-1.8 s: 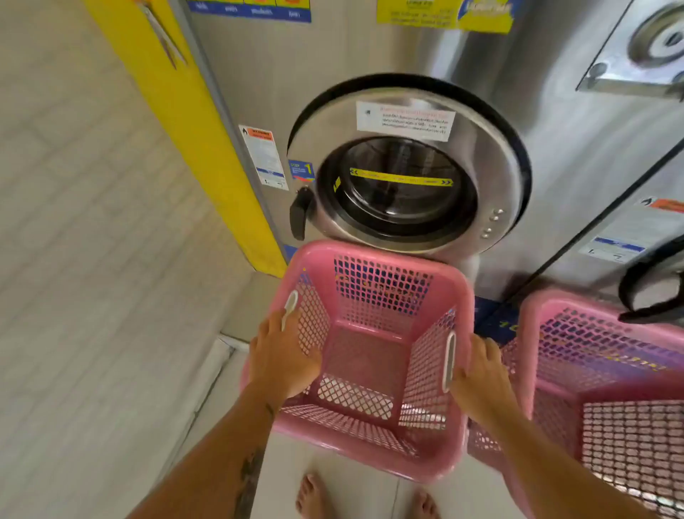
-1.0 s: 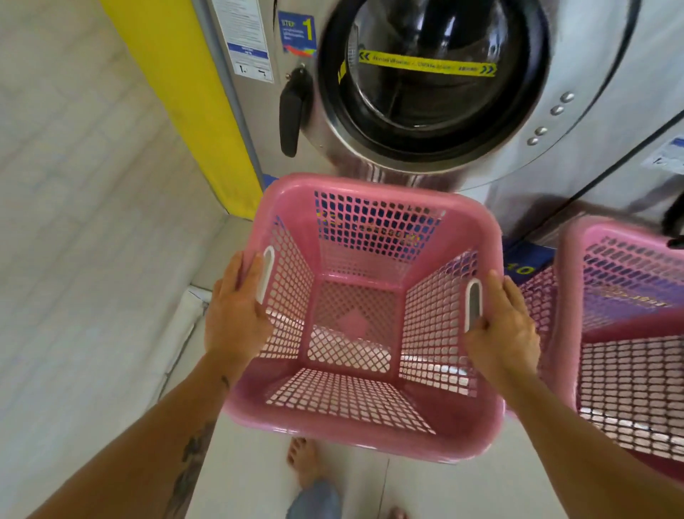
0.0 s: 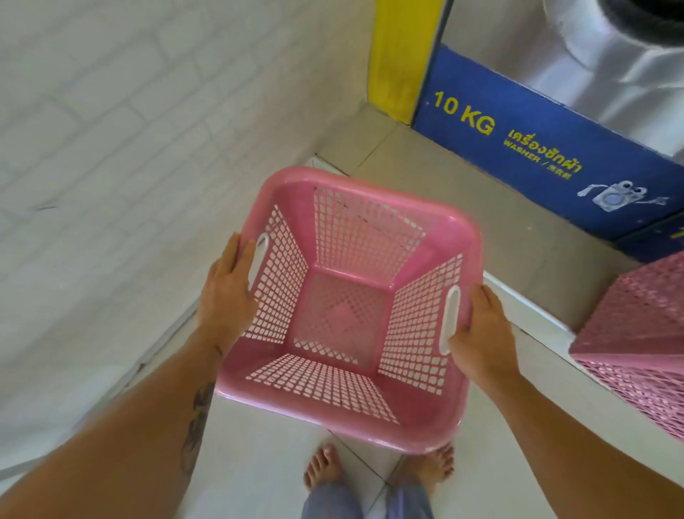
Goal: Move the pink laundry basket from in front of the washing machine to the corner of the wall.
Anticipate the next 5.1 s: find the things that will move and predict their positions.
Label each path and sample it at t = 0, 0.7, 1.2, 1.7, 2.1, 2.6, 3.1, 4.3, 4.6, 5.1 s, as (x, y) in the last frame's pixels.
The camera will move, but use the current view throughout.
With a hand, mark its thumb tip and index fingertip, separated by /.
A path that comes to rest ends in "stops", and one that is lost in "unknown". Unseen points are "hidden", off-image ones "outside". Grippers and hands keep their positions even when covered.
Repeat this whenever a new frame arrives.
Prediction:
pink laundry basket: (347, 312) (331, 276) stops
pink laundry basket: (639, 337) (639, 337) (639, 337) outside outside (681, 404) (593, 461) (487, 380) stops
left hand: (248, 292)/(247, 241) (446, 236)/(480, 213) outside outside outside outside (627, 423)/(672, 356) outside unknown
right hand: (451, 324)/(458, 290) outside outside outside outside outside outside outside unknown

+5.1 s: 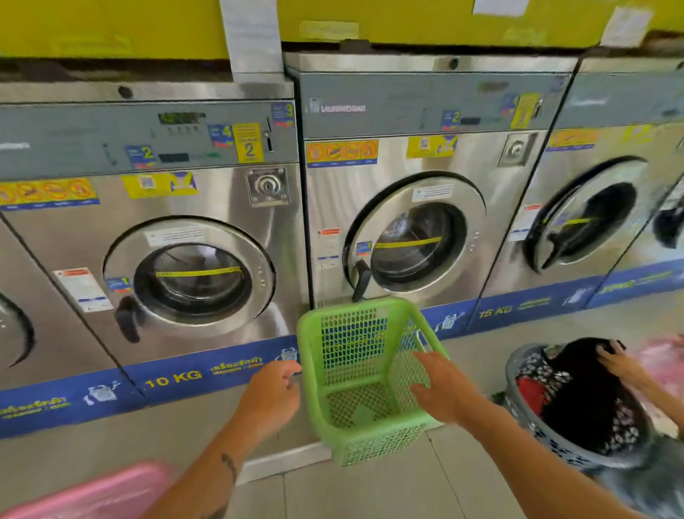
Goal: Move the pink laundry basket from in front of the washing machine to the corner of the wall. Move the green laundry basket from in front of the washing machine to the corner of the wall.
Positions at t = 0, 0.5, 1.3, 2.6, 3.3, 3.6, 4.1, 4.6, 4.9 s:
green laundry basket: (369, 380) (372, 368) (372, 382) (325, 503) outside (227, 516) (227, 516) (227, 516) hidden
left hand: (290, 385)/(305, 371) (324, 348)/(312, 330) (315, 380)/(306, 350) outside/(234, 481) outside outside unknown
right hand: (414, 386)/(415, 355) (430, 343)/(429, 324) (432, 356)/(424, 324) (390, 477)/(374, 429) (375, 491)/(369, 461) (337, 509)/(326, 469) outside outside outside

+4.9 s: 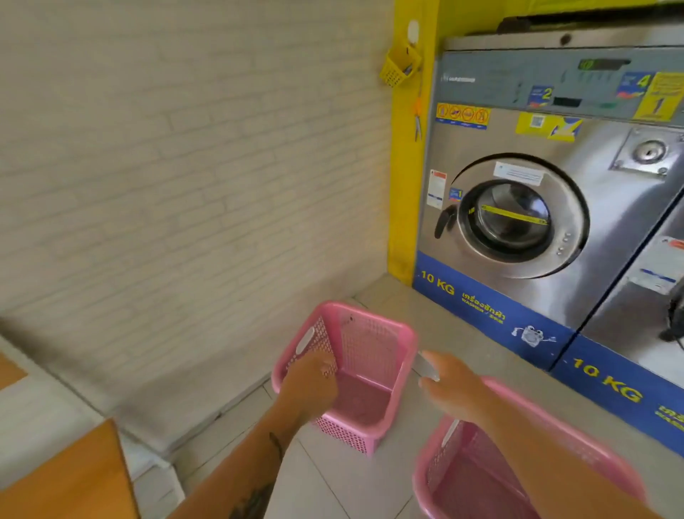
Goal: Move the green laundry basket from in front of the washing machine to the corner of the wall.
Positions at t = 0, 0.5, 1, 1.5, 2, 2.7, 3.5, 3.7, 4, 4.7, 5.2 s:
pink laundry basket: (347, 375) (347, 375) (350, 376) (335, 370) (304, 401) outside hidden hidden hidden hidden outside
left hand: (328, 374)/(343, 369) (320, 333)/(315, 319) (304, 347)/(310, 322) (279, 338)/(286, 315) (200, 405)/(203, 377) unknown
right hand: (421, 379)/(422, 351) (391, 359)/(393, 341) (389, 370)/(404, 350) (386, 347)/(391, 322) (364, 330)/(350, 302) outside unknown

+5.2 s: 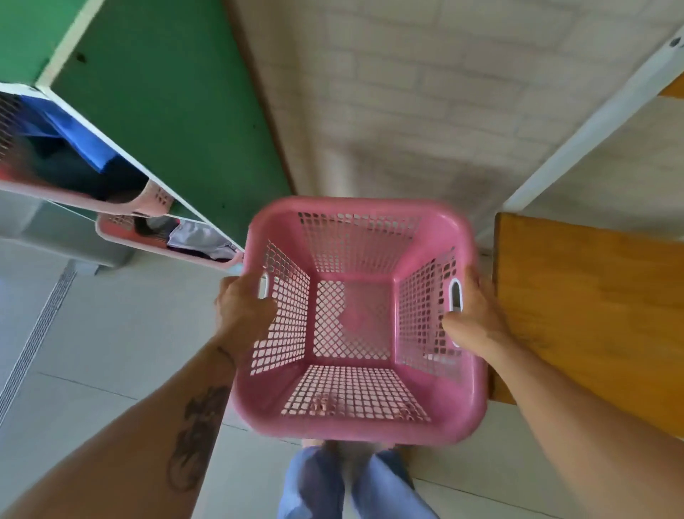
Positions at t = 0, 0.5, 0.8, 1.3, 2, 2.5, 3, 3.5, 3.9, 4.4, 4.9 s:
pink laundry basket: (358, 319) (355, 309) (446, 374) stops
left hand: (265, 303)/(267, 270) (270, 277)/(284, 259) (337, 244)/(373, 220) unknown
right hand: (455, 324)/(460, 262) (455, 307)/(457, 270) (609, 363)/(627, 304) unknown

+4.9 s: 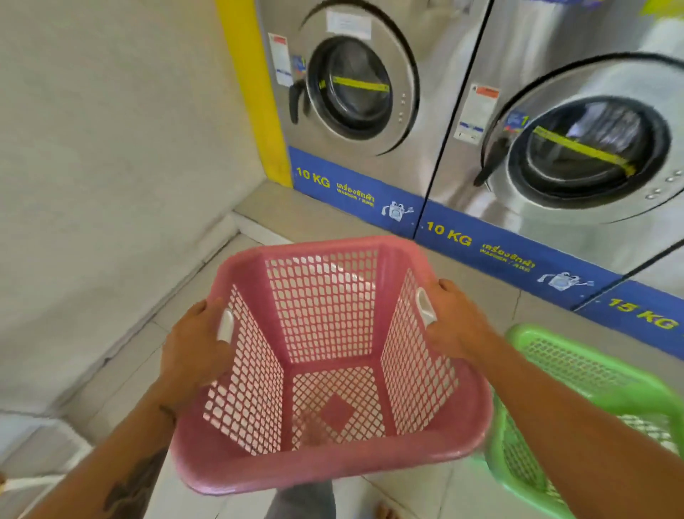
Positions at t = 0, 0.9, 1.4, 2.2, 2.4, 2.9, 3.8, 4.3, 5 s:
right hand: (431, 331)/(420, 282) outside unknown

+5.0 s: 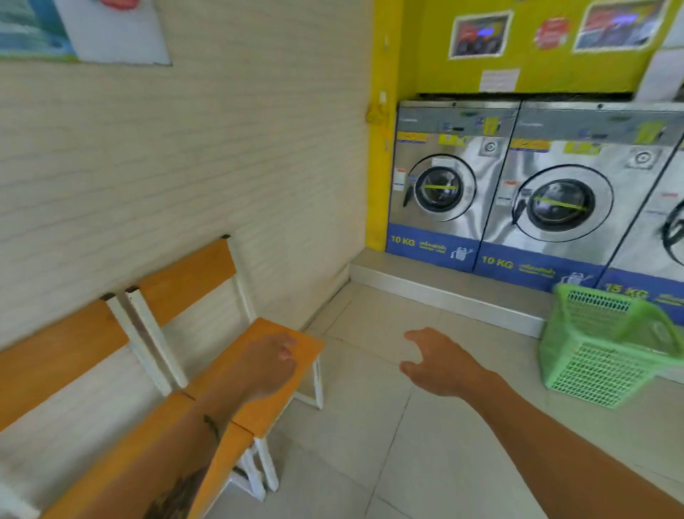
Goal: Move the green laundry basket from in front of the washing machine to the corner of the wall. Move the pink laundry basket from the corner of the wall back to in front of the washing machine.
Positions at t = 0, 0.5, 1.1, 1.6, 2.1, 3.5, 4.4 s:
green laundry basket: (604, 346) (604, 346) (604, 346) (604, 346) (604, 346) (588, 284) (484, 348)
left hand: (301, 348)/(306, 340) (452, 256)/(459, 252) (566, 243)/(565, 234) (610, 239)/(596, 237) (597, 262)/(589, 253) (562, 258)/(551, 241) (540, 375)/(507, 349)
right hand: (405, 356)/(412, 325) (548, 284)/(557, 270) (672, 272)/outside outside outside (647, 247)/(630, 230) (499, 262)/(475, 245)

